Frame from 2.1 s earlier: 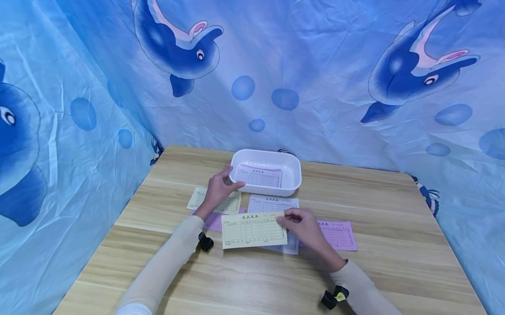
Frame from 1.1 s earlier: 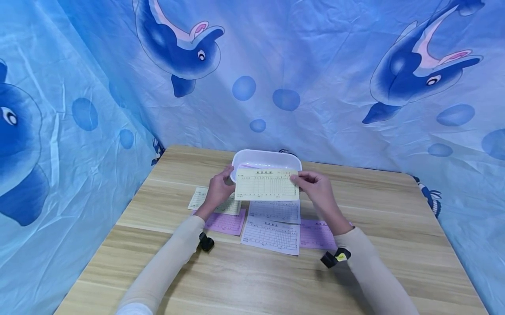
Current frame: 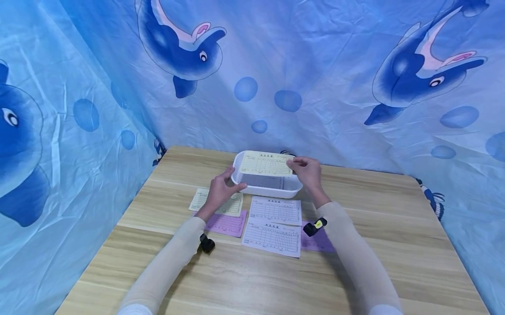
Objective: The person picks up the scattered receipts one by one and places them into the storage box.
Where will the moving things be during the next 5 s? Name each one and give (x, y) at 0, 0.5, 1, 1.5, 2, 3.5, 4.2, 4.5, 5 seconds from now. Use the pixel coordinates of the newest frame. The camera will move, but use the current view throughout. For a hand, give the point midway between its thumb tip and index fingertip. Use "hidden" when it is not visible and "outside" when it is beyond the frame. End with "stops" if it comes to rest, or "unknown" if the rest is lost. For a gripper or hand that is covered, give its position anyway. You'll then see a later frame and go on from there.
yellow receipt: (267, 164) (261, 171) (260, 175) (262, 179) stops
pink receipt: (320, 240) (320, 240) (320, 240) (320, 240) (320, 240) (320, 240) (320, 240) (332, 242) (333, 244)
right hand: (285, 161) (277, 165) (273, 166) (279, 160) (298, 161) (349, 224) (347, 230) (347, 232) (350, 234)

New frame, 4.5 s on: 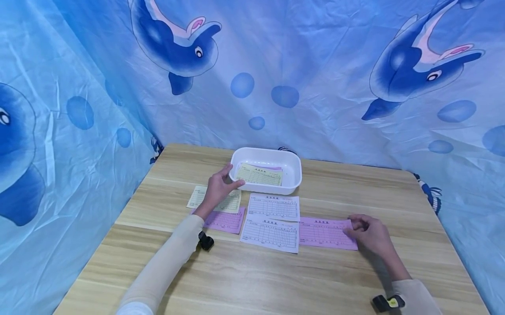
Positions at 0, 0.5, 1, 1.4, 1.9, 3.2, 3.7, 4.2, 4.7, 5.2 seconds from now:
pink receipt: (327, 234) (330, 234) (333, 230) (334, 225) (334, 219) (309, 177) (291, 163) (275, 157) (264, 162) (260, 167)
right hand: (345, 227) (348, 228) (351, 226) (354, 221) (355, 214) (329, 173) (311, 159) (292, 152) (280, 156) (272, 160)

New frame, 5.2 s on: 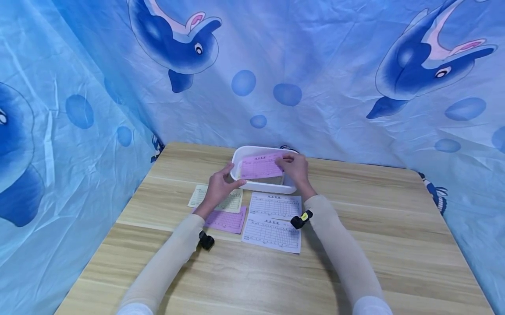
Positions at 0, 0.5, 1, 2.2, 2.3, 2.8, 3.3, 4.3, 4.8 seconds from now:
right hand: (274, 159) (272, 160) (280, 153) (296, 204) (297, 208) (296, 222) (293, 228) (294, 229) (297, 225)

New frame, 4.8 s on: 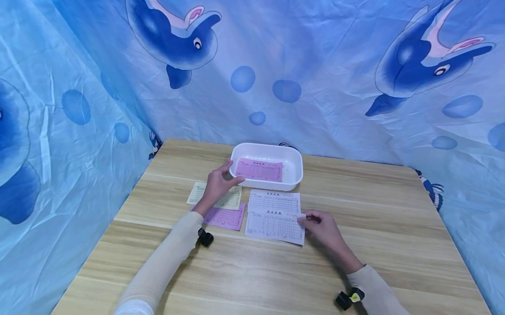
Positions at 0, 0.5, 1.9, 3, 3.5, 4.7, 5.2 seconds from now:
white receipt: (275, 227) (278, 225) (279, 173) (265, 160) (260, 165) (259, 171) (259, 171)
right hand: (295, 222) (297, 215) (302, 166) (282, 152) (274, 155) (293, 155) (303, 178)

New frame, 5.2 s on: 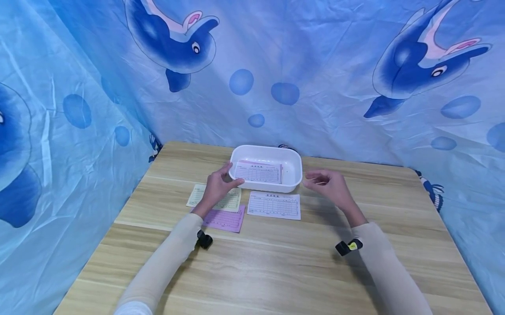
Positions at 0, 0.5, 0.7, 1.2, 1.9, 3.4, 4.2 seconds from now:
white receipt: (274, 206) (274, 206) (274, 206) (274, 206) (274, 206) (276, 205) (279, 194)
right hand: (302, 180) (299, 194) (297, 197) (293, 198) (290, 201) (294, 200) (299, 187)

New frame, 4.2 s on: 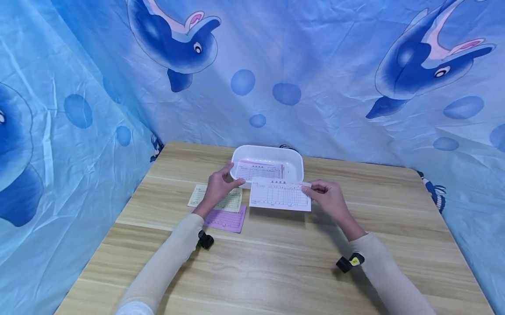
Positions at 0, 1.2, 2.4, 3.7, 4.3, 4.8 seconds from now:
white receipt: (280, 194) (278, 161) (260, 167) (259, 174) stops
right hand: (300, 188) (296, 156) (275, 159) (279, 152) (268, 172) (252, 197)

